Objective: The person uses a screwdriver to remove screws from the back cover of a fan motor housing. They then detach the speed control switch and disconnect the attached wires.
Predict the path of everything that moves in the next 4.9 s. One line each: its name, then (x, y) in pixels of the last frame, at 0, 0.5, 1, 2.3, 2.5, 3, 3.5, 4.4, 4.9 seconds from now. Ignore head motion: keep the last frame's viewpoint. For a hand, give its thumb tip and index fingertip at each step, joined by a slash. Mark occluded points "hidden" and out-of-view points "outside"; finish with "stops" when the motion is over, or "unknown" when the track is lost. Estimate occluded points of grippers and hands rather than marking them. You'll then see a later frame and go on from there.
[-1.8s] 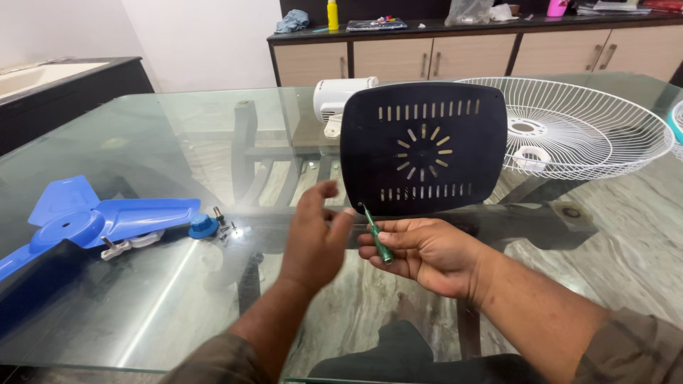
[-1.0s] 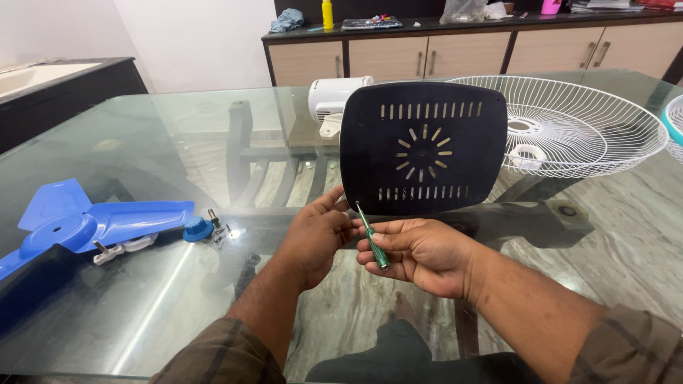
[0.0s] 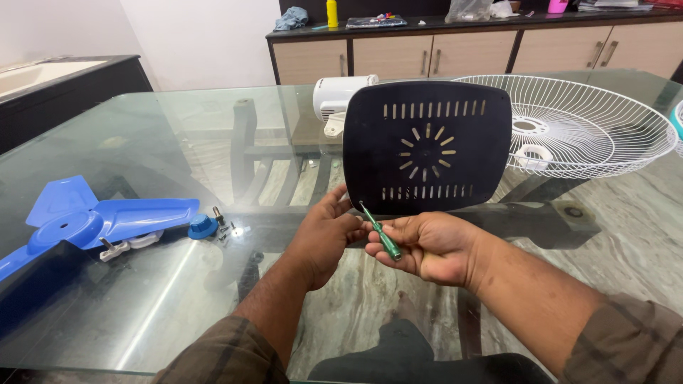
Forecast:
green screwdriver: (382, 234) (376, 227) (362, 217) (324, 213) (326, 213) (318, 210) stops
black slotted base cover: (428, 147) (428, 143) (415, 143) (410, 140) (409, 141) stops
white table fan body: (344, 105) (342, 101) (331, 100) (327, 98) stops
small metal screw: (362, 203) (359, 195) (351, 197) (343, 190) (343, 191) (341, 190) stops
left hand: (360, 221)/(350, 183) (398, 257)/(354, 189) (383, 234)/(333, 183) (329, 218)/(316, 221) (332, 215)/(319, 223) (322, 209)/(314, 220) (321, 220)/(311, 220) (326, 222)/(314, 225) (324, 220)/(313, 219)
right hand: (387, 225)/(368, 230) (382, 221)/(359, 224) (478, 164)/(519, 160) (469, 180)/(471, 166) (469, 180)/(469, 165) (467, 182)/(464, 167) (467, 183)/(464, 166) (467, 183)/(465, 167) (461, 181)/(461, 163)

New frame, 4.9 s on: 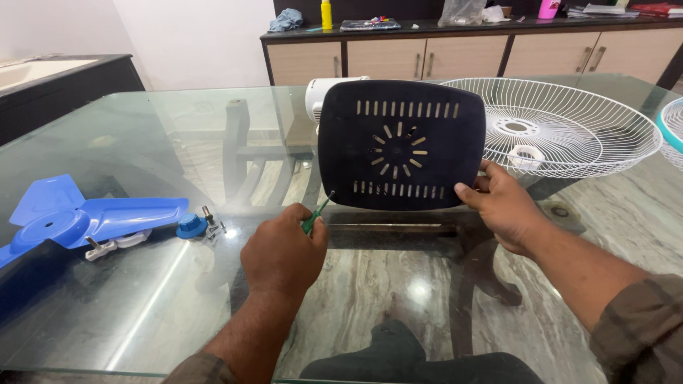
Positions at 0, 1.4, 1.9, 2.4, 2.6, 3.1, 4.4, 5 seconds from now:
green screwdriver: (314, 217) (315, 199) (317, 201) (305, 210) (305, 209) (306, 209) (321, 196) (320, 207)
left hand: (319, 222)/(308, 222) (309, 206)/(308, 219) (310, 198)/(314, 218) (311, 212)/(298, 215) (309, 212)/(297, 214) (311, 213)/(299, 214) (325, 199)/(319, 216) (327, 186)/(326, 205)
right hand: (456, 185)/(457, 167) (446, 191)/(444, 182) (443, 193)/(441, 182) (442, 195)/(453, 176) (441, 194)/(451, 177) (444, 194)/(451, 176) (447, 200)/(447, 179) (446, 199)/(447, 173)

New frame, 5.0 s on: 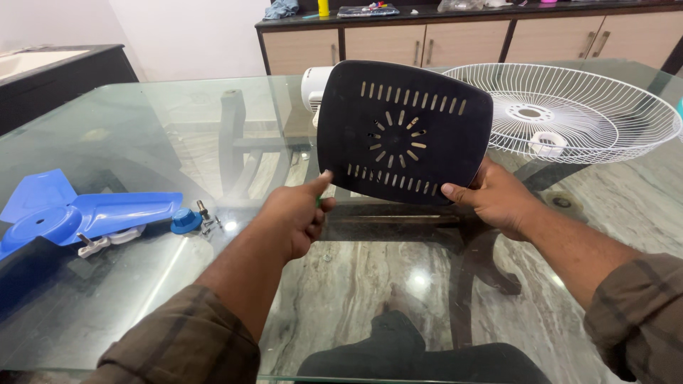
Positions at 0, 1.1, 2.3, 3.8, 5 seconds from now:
green screwdriver: (318, 198) (319, 182) (319, 181) (345, 176) (343, 171)
small metal screw: hidden (327, 171) (326, 172) (357, 169) (354, 160)
left hand: (324, 177)/(324, 197) (319, 187)/(319, 196) (323, 188)/(312, 199) (342, 180)/(329, 185) (346, 172)/(333, 184)
right hand: (446, 189)/(447, 162) (447, 189)/(447, 166) (446, 189)/(446, 168) (465, 176)/(480, 152) (464, 172)/(462, 158)

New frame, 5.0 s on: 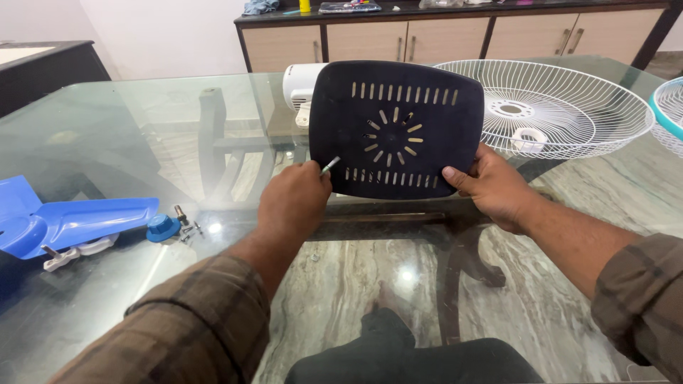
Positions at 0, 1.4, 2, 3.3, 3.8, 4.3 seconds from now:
green screwdriver: (326, 170) (314, 172) (195, 185) (196, 193) (296, 192) (293, 191)
small metal screw: (336, 159) (324, 163) (205, 169) hidden hidden hidden
left hand: (328, 171)/(316, 183) (313, 177)/(304, 183) (202, 193)/(197, 195) (211, 191)/(208, 197) (297, 166)/(315, 164) (308, 174)/(312, 178)
right hand: (446, 169)/(444, 155) (443, 171)/(444, 160) (417, 186)/(433, 178) (420, 179)/(434, 179) (452, 176)/(459, 153) (444, 183)/(457, 163)

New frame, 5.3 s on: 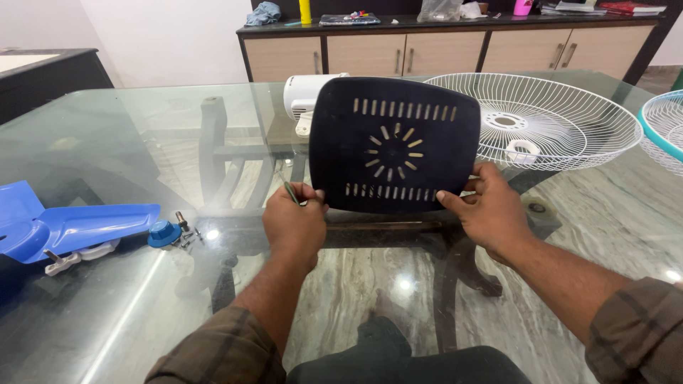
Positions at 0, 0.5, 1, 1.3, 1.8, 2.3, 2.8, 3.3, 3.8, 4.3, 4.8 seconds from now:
green screwdriver: (295, 198) (296, 197) (305, 195) (294, 195) (300, 194) (302, 193) (298, 190) (293, 195) (268, 259) (182, 264) (164, 223)
black slotted base cover: (394, 146) (391, 146) (384, 145) (388, 145) (400, 147) (398, 146) (401, 154) (404, 162) (376, 215) (272, 228) (239, 195)
white table fan body: (301, 99) (301, 100) (299, 99) (301, 100) (303, 101) (303, 100) (385, 137) stops
left hand: (320, 198)/(317, 196) (319, 192)/(311, 177) (324, 194)/(322, 191) (317, 190)/(310, 178) (323, 190)/(316, 167) (325, 192)/(311, 162) (321, 188)/(315, 174) (314, 187)/(316, 182) (280, 195)/(280, 220) (193, 199)/(191, 210) (170, 186)/(170, 194)
right hand: (442, 195)/(462, 176) (447, 191)/(475, 151) (447, 195)/(465, 161) (457, 187)/(466, 168) (463, 176)/(478, 165) (465, 177)/(482, 169) (460, 185)/(475, 178) (462, 193)/(458, 179) (445, 213)/(441, 205) (436, 229)/(421, 220) (438, 226)/(424, 218)

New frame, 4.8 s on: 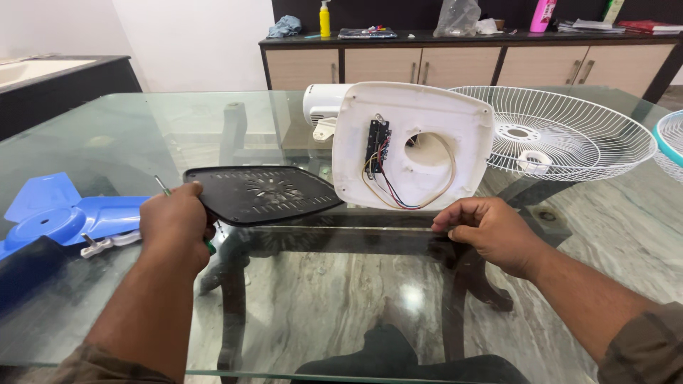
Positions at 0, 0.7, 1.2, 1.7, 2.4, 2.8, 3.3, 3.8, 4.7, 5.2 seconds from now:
green screwdriver: (190, 219) (279, 234) (294, 225) (398, 243) (463, 191) (451, 224) (440, 198) (433, 234) (436, 224) (376, 214)
black slotted base cover: (266, 193) (276, 166) stops
white table fan body: (406, 143) (406, 143) (406, 143) (406, 143) (406, 143) (402, 146) (398, 150) (403, 156) (404, 156) (400, 150)
left hand: (197, 184)/(197, 192) (280, 193)/(286, 199) (277, 186)/(300, 181) (406, 213)/(412, 227) (346, 213)/(329, 190) (364, 227)/(337, 187) (364, 225)/(338, 205) (354, 221)/(337, 210) (352, 215)/(342, 204) (369, 222)/(361, 197)
right hand: (453, 235)/(439, 226) (453, 235)/(441, 228) (448, 235)/(438, 231) (418, 265)/(420, 225) (463, 208)/(468, 186) (457, 228)/(448, 217) (449, 214)/(447, 197) (422, 251)/(430, 225) (428, 240)/(443, 227) (386, 230)/(382, 228)

